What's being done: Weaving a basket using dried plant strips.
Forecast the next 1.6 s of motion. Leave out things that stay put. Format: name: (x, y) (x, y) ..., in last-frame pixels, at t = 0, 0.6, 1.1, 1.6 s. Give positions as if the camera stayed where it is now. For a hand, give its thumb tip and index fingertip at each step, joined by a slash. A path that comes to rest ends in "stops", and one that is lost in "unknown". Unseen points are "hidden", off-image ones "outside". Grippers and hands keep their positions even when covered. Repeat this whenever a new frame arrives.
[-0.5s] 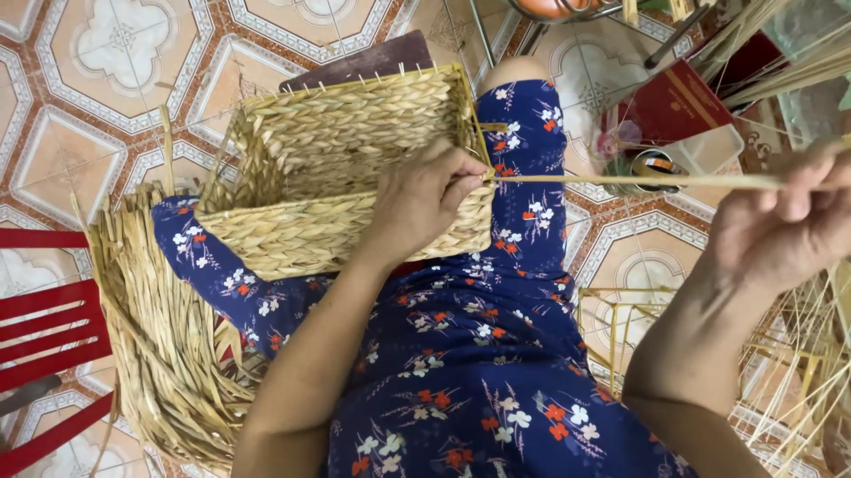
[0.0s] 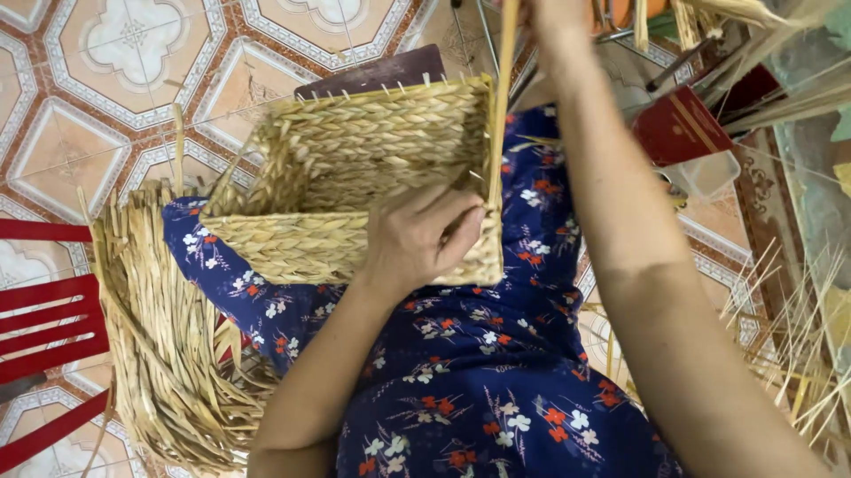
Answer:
woven rectangular basket: (359, 183) (399, 208) (390, 200) (367, 208)
long dried plant strip: (503, 93) (498, 135) (438, 167) (450, 129)
left hand: (484, 212)/(475, 206) (347, 252)/(338, 246) (306, 276)/(308, 263) (315, 268)/(310, 248)

